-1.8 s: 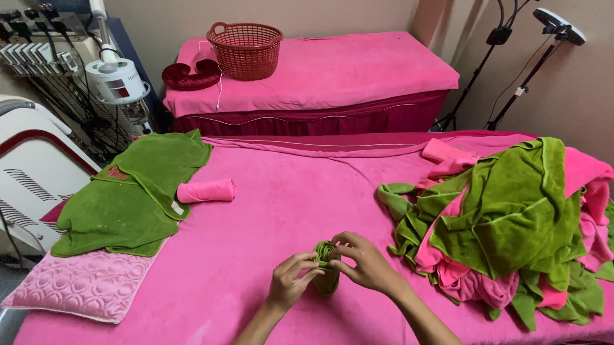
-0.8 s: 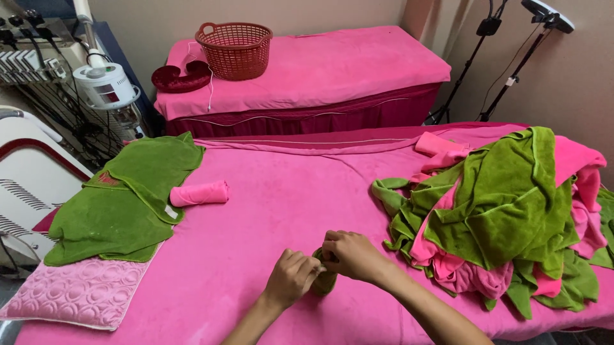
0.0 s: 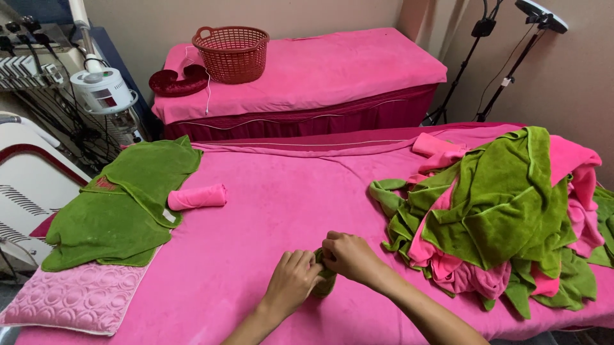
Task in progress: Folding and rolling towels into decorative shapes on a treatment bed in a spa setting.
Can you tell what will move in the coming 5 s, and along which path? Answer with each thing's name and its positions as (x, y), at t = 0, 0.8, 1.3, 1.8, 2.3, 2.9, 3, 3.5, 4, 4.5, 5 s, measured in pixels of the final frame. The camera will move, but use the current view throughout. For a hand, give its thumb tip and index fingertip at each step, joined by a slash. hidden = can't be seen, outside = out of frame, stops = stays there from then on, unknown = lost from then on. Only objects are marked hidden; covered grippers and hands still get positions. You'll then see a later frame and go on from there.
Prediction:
rolled green towel: (323, 273) (322, 274) (324, 277) (323, 274) (323, 272) (317, 269) (317, 267) (315, 267) (206, 225) (194, 215) (193, 216)
left hand: (321, 273)/(313, 272) (314, 273)/(309, 274) (309, 268)/(310, 282) (316, 270)/(313, 279) (319, 276)/(313, 278) (315, 278)/(305, 277) (313, 272)/(308, 273) (309, 275)/(296, 245) (200, 222)/(200, 224) (184, 216)/(160, 231) (222, 233)/(196, 224)
right hand: (328, 257)/(333, 256) (327, 261)/(326, 264) (331, 262)/(334, 268) (332, 260)/(334, 263) (331, 260)/(335, 262) (321, 290)/(314, 246) (318, 295)/(310, 241) (319, 286)/(300, 255) (298, 281)/(294, 268) (291, 288)/(288, 277) (297, 285)/(289, 278)

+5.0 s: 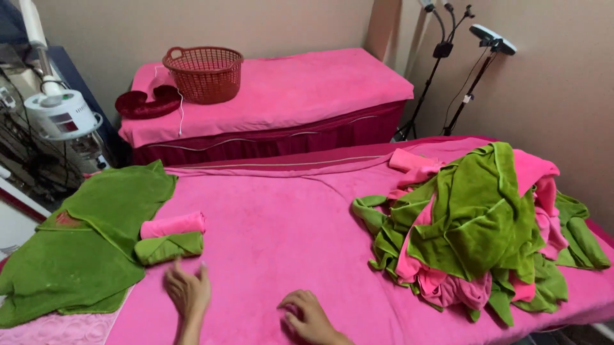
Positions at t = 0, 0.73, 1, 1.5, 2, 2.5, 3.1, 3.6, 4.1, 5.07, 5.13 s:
green towel: (475, 211) (469, 208) (459, 211) (284, 279) (283, 277) (296, 300) (319, 307) (326, 286) (295, 239) (287, 222) (288, 234)
left hand: (203, 264)/(175, 257) (243, 306)/(229, 290) (242, 306)/(229, 290) (249, 327)/(236, 309) outside/(223, 324) (263, 282)/(246, 248) (280, 285)/(275, 285) (229, 297)/(234, 294) (166, 155)/(173, 147) (216, 283)/(222, 284) (225, 306)/(229, 307)
right hand: (287, 315)/(279, 308) (503, 173)/(512, 171) (477, 145)/(475, 145) (310, 223)/(304, 223) (339, 211)/(331, 210) (302, 285)/(284, 256) (292, 297)/(288, 289) (379, 259)/(381, 257) (386, 118)/(381, 113) (371, 263)/(368, 262) (365, 286)/(365, 286)

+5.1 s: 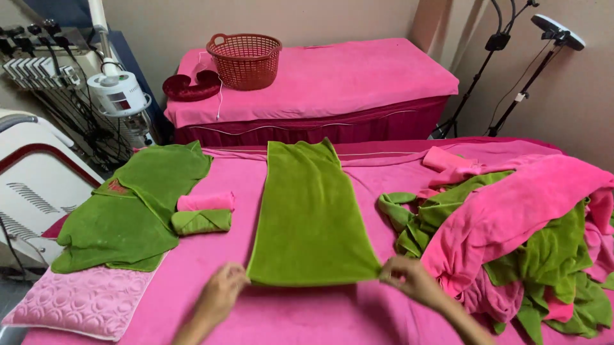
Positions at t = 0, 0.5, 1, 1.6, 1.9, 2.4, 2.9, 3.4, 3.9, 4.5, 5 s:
green towel: (309, 218) (312, 270) (312, 267) (311, 262) (308, 247) (308, 247) (308, 247) (314, 238) (320, 248) (321, 251) (321, 253)
left hand: (245, 278)/(249, 280) outside unknown

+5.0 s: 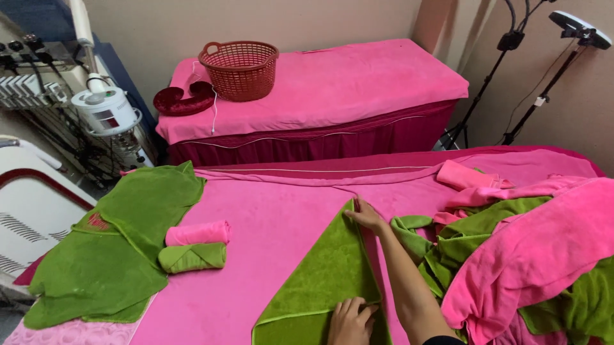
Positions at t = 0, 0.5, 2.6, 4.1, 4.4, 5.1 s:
green towel: (324, 292) (326, 313) (354, 332) (357, 330) (351, 305) (288, 302)
left hand: (370, 318)/(376, 305) (287, 344)/(285, 333) unknown
right hand: (342, 210)/(355, 192) (338, 278)/(346, 252) (347, 286)/(348, 281) (311, 268)/(324, 270) (309, 255)/(320, 255) (282, 205)/(286, 212)

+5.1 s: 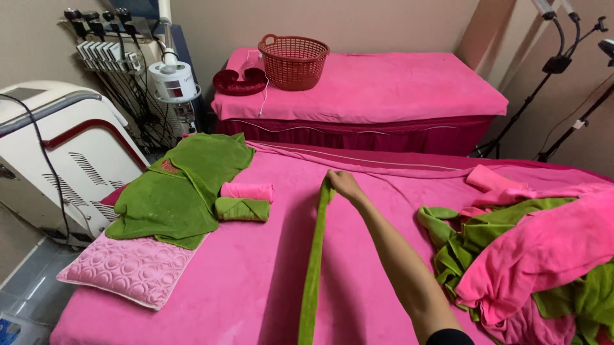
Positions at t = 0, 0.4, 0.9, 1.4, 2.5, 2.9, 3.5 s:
green towel: (315, 264) (345, 270) (338, 266) (332, 254) (333, 244) (335, 262) (335, 262)
right hand: (327, 172)/(327, 181) (376, 208)/(380, 205) (382, 265)/(379, 267) (381, 264)/(379, 266) (377, 259)/(375, 265) (377, 262)/(376, 265) (382, 262)/(379, 262)

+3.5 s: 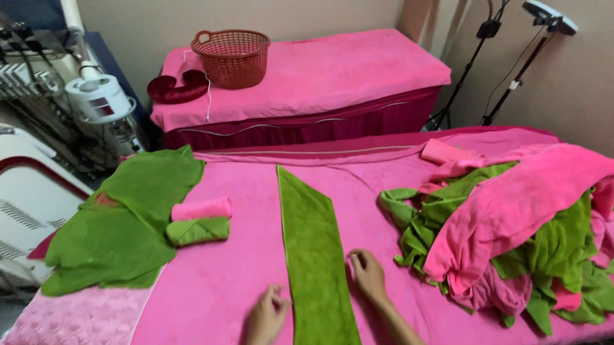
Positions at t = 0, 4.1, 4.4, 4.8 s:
green towel: (315, 266) hidden (322, 286) (318, 252)

